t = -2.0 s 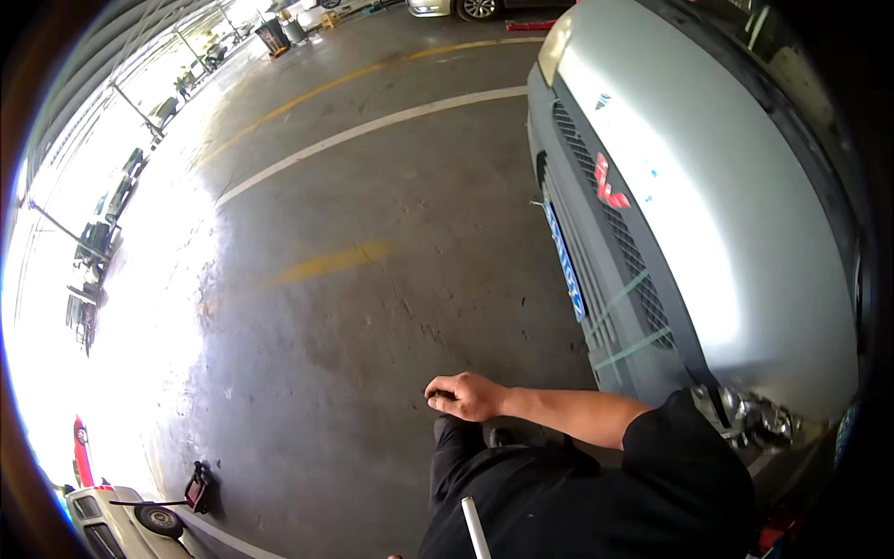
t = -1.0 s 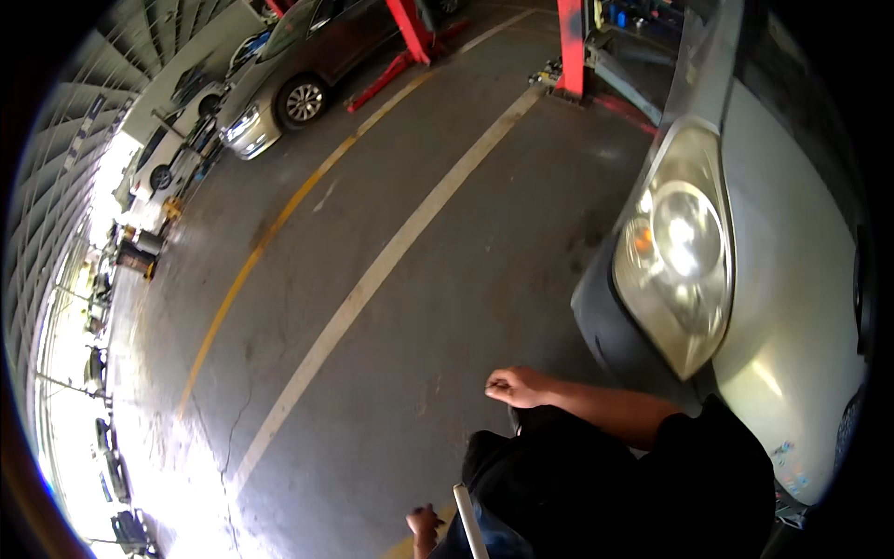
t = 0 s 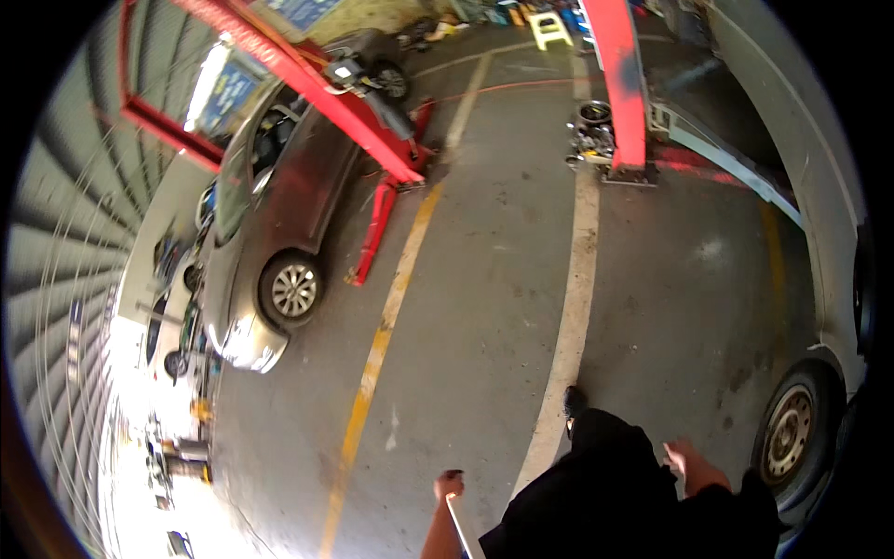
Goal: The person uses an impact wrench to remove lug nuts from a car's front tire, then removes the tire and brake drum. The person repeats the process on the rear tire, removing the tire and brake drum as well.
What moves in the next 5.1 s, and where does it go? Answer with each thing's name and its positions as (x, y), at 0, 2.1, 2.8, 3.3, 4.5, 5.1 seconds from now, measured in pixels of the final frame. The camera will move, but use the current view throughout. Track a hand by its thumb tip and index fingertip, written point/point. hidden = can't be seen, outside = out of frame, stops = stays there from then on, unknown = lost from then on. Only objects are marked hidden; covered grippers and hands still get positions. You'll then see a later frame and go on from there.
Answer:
orange air hose: (524, 84) (524, 84) (524, 84) (524, 84) (524, 84) (608, 90)
left hand: (457, 474)/(457, 471) (503, 21)/(504, 21) outside outside (634, 45)/(633, 47) (632, 77)/(630, 78)
right hand: (670, 442)/(671, 444) (579, 82)/(580, 85) (583, 33)/(586, 38) (600, 25)/(602, 28) (596, 47)/(596, 47) (559, 44)/(557, 44)

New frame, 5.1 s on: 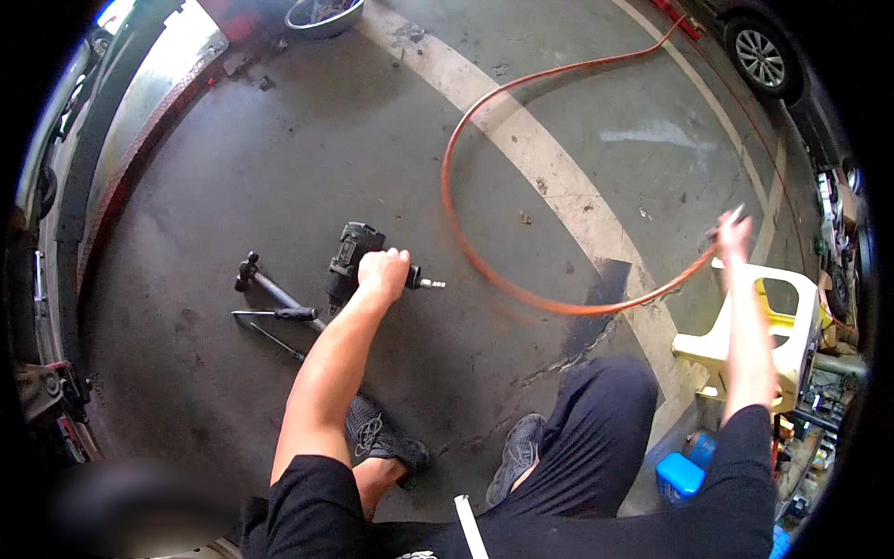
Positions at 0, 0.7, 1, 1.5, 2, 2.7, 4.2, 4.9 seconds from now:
black pneumatic impact wrench: (358, 263) (407, 307) (407, 304) (408, 305) (410, 307) (402, 314) (357, 410) outside
orange air hose: (448, 175) (506, 161) (500, 171) (494, 190) (465, 183) (468, 202) (484, 291) (504, 553)
left hand: (395, 275)/(397, 260) (441, 315)/(428, 296) (444, 313)/(432, 297) (450, 312)/(439, 293) (455, 308)/(451, 291) (451, 315)/(448, 301) (322, 492)/(339, 488) outside
right hand: (723, 211)/(727, 211) (462, 303)/(475, 285) (473, 303)/(481, 289) (476, 301)/(490, 284) (485, 297)/(501, 277) (481, 314)/(503, 297) (421, 419)/(414, 405) outside/(336, 547)

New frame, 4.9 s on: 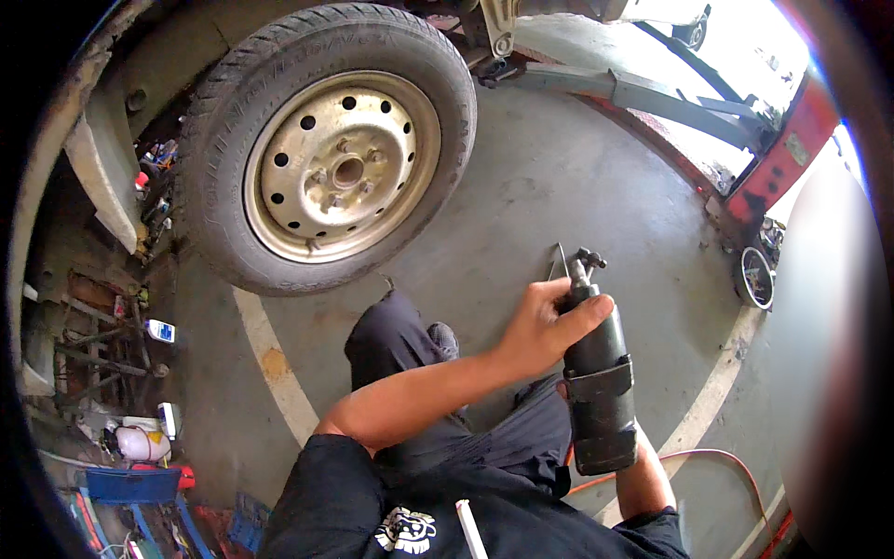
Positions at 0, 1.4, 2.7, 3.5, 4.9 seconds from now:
black pneumatic impact wrench: (598, 375) (440, 267) (417, 231) (384, 243) (439, 241)
orange air hose: (684, 453) (462, 413) (447, 385) (419, 357) (479, 364)
left hand: (604, 304)/(598, 314) (353, 188)/(363, 194) (331, 170)/(354, 172) (325, 185)/(347, 177) (359, 183)/(369, 187)
right hand: (561, 382)/(565, 369) (413, 317)/(411, 293) (387, 277)/(391, 270) (376, 274)/(378, 258) (433, 294)/(434, 279)

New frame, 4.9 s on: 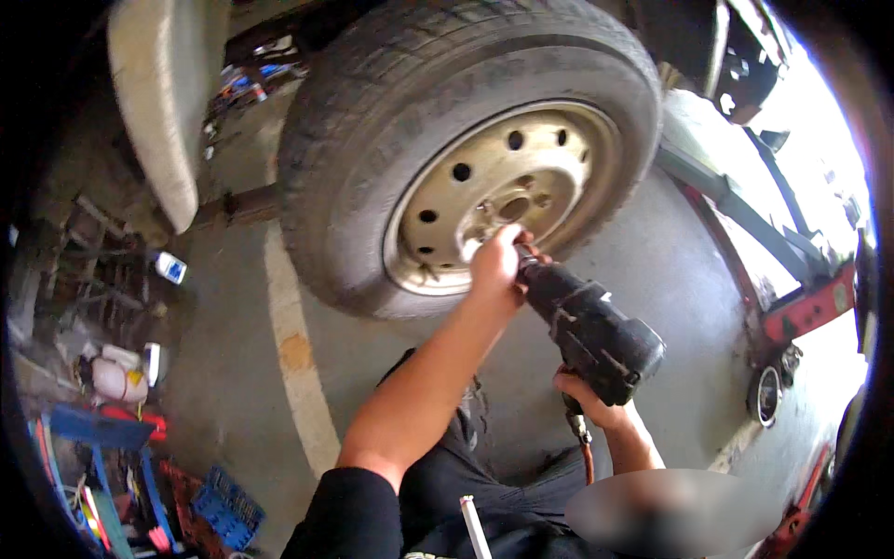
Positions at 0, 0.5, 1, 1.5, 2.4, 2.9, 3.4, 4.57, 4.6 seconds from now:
black pneumatic impact wrench: (590, 333) (635, 299) (613, 297) (587, 303) (600, 281) (596, 294) (637, 317) (607, 299) (603, 298)
orange air hose: (588, 464) (594, 464) (577, 397) (549, 410) (516, 430) (510, 411) (602, 472) (669, 456) (668, 454)
left hand: (516, 225)/(527, 235) (536, 213)/(555, 231) (555, 196)/(570, 212) (549, 204)/(559, 212) (551, 184)/(566, 200) (538, 185)/(560, 205) (563, 220)/(576, 239) (564, 217)/(575, 230) (564, 217)/(573, 230)
right hand: (562, 382)/(566, 365) (598, 348)/(599, 340) (567, 318)/(573, 306) (543, 321)/(554, 299) (545, 315)/(547, 289) (542, 326)/(541, 303) (608, 364)/(604, 371) (563, 332)/(564, 304) (558, 331)/(560, 306)

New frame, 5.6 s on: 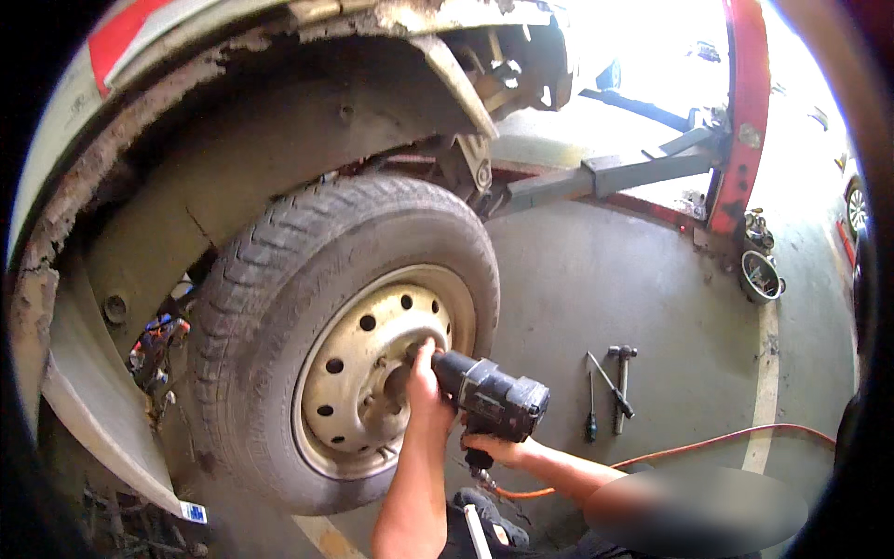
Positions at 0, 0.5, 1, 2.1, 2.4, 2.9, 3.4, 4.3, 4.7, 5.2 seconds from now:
black pneumatic impact wrench: (490, 400) (527, 412) (565, 394) (502, 409) (495, 409) (499, 418) (564, 412) (542, 420) (480, 442) (475, 438)
orange air hose: (691, 446) (721, 430) (722, 425) (668, 431) (661, 432) (676, 455) (697, 441) (695, 426) (665, 425) (661, 426)
bunch of metal lug nuts: hidden hidden (482, 392) hidden hidden hidden (491, 397) (455, 422) hidden hidden
left hand: (426, 341)/(438, 349) (426, 349)/(443, 358) (469, 357)/(478, 369) (427, 370)/(443, 389) (426, 372)/(441, 392) (427, 361)/(443, 384) (460, 350)/(482, 367) (426, 400)/(438, 403) (411, 401)/(423, 403) (402, 400)/(421, 401)
right hand: (463, 438)/(461, 427) (511, 459)/(514, 448) (556, 454)/(554, 447) (484, 451)/(485, 445) (477, 447)/(480, 441) (473, 455)/(471, 437) (546, 462)/(528, 437) (525, 470)/(518, 455) (478, 464)/(472, 453) (471, 465)/(459, 452)

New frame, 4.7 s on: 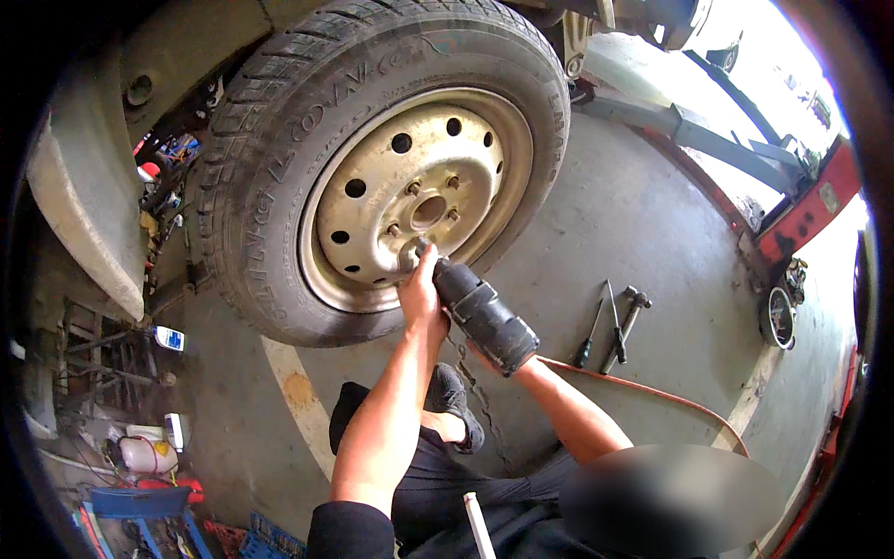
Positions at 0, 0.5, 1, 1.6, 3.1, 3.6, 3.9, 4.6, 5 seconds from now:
black pneumatic impact wrench: (483, 317) (481, 310) (477, 311) (517, 320) (651, 447) (657, 428) stops
orange air hose: (650, 390) (646, 388) (650, 405) (684, 420) (733, 440) (731, 442) (731, 442) (731, 442) hidden
bunch of metal lug nuts: hidden hidden hidden hidden (600, 367) (654, 331) (697, 292) (743, 267) hidden
left hand: (430, 247)/(440, 254) (421, 243)/(439, 252) (427, 236)/(443, 248) (445, 225)/(464, 235) (608, 353)/(607, 360) (655, 325)/(653, 328) (700, 289)/(697, 289) (730, 269)/(735, 253) (658, 279)/(662, 270)
right hand: (471, 341)/(470, 326) (466, 338)/(459, 319) (448, 348)/(450, 332) (491, 359)/(493, 344) (650, 469)/(658, 459) (710, 377)/(720, 378) (714, 371)/(724, 373) stops

